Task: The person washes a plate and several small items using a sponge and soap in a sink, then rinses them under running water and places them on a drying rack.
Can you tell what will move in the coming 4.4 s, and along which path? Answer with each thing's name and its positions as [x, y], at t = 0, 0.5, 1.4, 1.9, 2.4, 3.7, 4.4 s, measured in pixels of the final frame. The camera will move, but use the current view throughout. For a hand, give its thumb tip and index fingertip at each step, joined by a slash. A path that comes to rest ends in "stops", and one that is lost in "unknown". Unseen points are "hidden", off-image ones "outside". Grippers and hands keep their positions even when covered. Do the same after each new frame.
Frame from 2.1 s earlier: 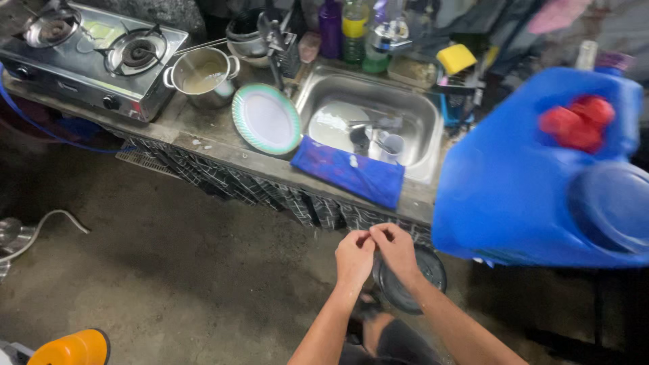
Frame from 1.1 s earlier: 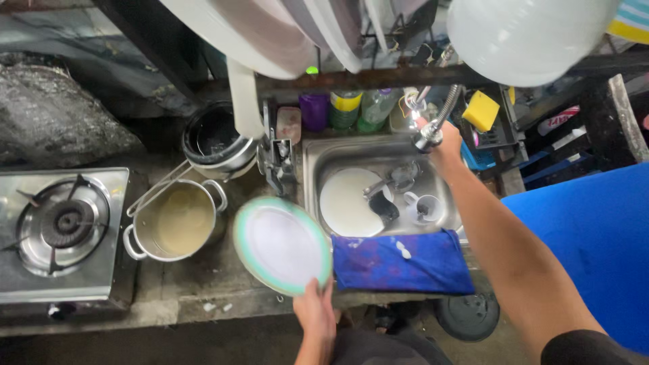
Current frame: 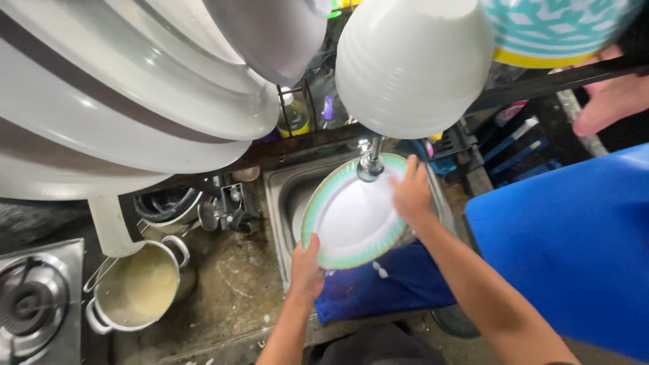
oval plate with green rim: [357, 212] [340, 227] [332, 219] [334, 218] [341, 217] [348, 208] [350, 210]
left hand: [313, 234]/[321, 228] [299, 241]/[308, 235] [292, 243]/[298, 236] [292, 244]/[300, 240] [343, 216]/[314, 206] [296, 252]/[278, 235] [313, 238]/[315, 228]
right hand: [395, 174]/[414, 162] [347, 198]/[356, 172] [364, 141]/[369, 140] [358, 159]/[375, 145] [395, 190]/[383, 192] [399, 167]/[386, 168] [315, 220]/[310, 193]

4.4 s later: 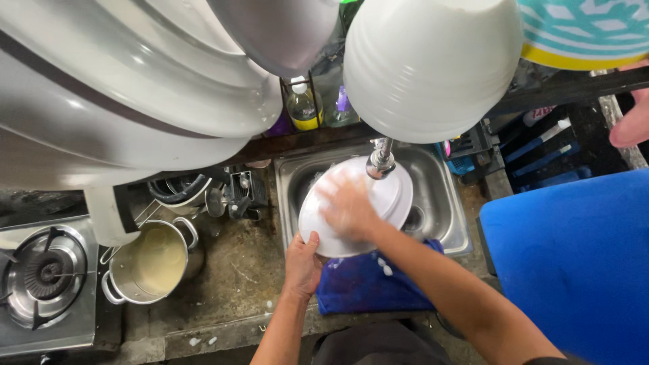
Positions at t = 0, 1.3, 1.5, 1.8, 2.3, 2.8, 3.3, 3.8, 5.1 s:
oval plate with green rim: [356, 207] [323, 215] [325, 225] [325, 244] [368, 332] outside outside outside outside
chrome faucet lever: hidden [390, 140] [389, 145] [405, 125] stops
left hand: [316, 232]/[320, 222] [313, 251]/[297, 231] [315, 260]/[302, 241] [311, 278]/[300, 257] [304, 341]/[305, 324] outside outside outside outside
right hand: [320, 215]/[317, 187] [372, 139]/[378, 136] [390, 127]/[378, 131] [364, 202]/[374, 189] [413, 318]/[409, 299] outside outside outside outside

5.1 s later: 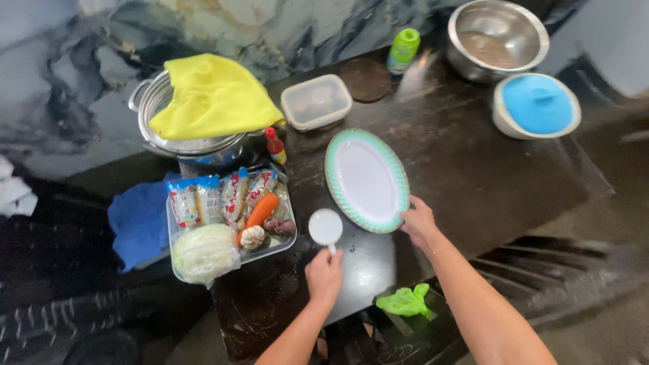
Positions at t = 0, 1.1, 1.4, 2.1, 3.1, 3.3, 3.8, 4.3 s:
oval plate with green rim: [367, 180] [439, 174] hidden hidden hidden hidden hidden hidden
white mug: [326, 228] [382, 158] hidden hidden hidden hidden hidden hidden
left hand: [340, 252]/[335, 256] [318, 249]/[318, 244] outside outside outside outside outside outside
right hand: [400, 214]/[404, 196] [304, 235]/[305, 232] outside outside outside outside outside outside

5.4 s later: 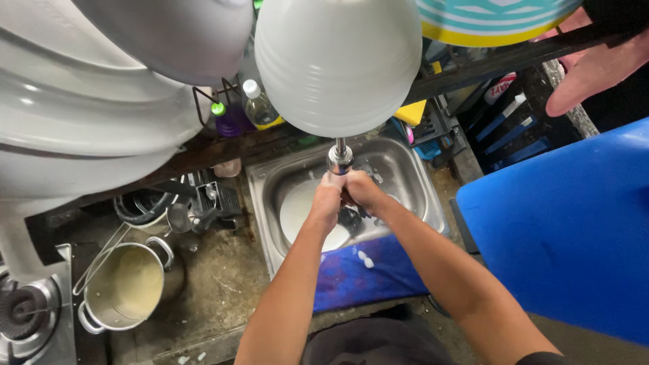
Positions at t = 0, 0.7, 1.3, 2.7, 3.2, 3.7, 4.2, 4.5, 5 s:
metal fork and spoon: [343, 193] [343, 199] [347, 212] [295, 205] [310, 234] outside outside outside outside
left hand: [341, 169]/[347, 176] [324, 163]/[342, 173] [349, 176]/[349, 176] [304, 199]/[309, 194] [313, 225]/[320, 221] [529, 355]/[526, 348] outside outside outside
right hand: [335, 180]/[336, 187] [332, 185]/[338, 199] [355, 231]/[354, 224] [331, 193]/[337, 177] [328, 258]/[326, 254] outside outside outside outside

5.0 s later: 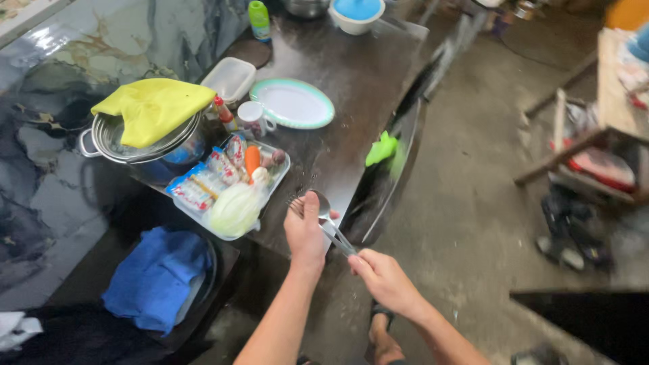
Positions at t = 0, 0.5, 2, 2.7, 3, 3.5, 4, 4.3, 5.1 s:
white mug: [253, 119] [253, 119] [277, 150] [267, 141] [267, 141] [267, 141] hidden hidden hidden
metal fork and spoon: [331, 229] [330, 140] [281, 131] [276, 131] [276, 131] [276, 131] hidden hidden hidden
left hand: [309, 194]/[318, 202] [292, 145]/[289, 152] [295, 159]/[293, 164] [297, 163]/[282, 169] [289, 173]/[291, 172] outside/[280, 354] outside outside outside
right hand: [354, 257]/[355, 267] [351, 165]/[355, 178] [297, 141]/[307, 147] [292, 138]/[307, 151] [284, 167]/[289, 170] [275, 358]/[285, 354] outside outside outside

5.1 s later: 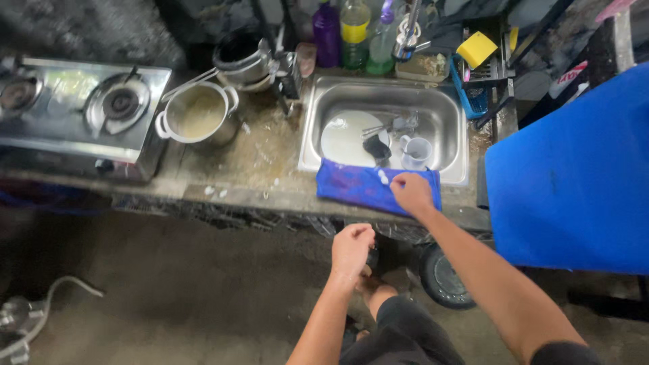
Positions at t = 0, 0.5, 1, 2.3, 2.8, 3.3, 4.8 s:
small metal utensil: hidden hidden [365, 144] [371, 112] [376, 95] [377, 87] outside
chrome faucet lever: [422, 46] [422, 46] [422, 46] hidden [409, 44] hidden hidden
left hand: [370, 231]/[371, 228] [368, 191]/[370, 195] [372, 122]/[375, 116] [382, 84]/[390, 81] [378, 85]/[381, 82] [367, 78]/[373, 75] outside
right hand: [394, 182]/[395, 179] [402, 164]/[403, 167] [391, 115]/[391, 103] [383, 86]/[379, 86] [390, 43]/[401, 41] [386, 92]/[382, 76] outside

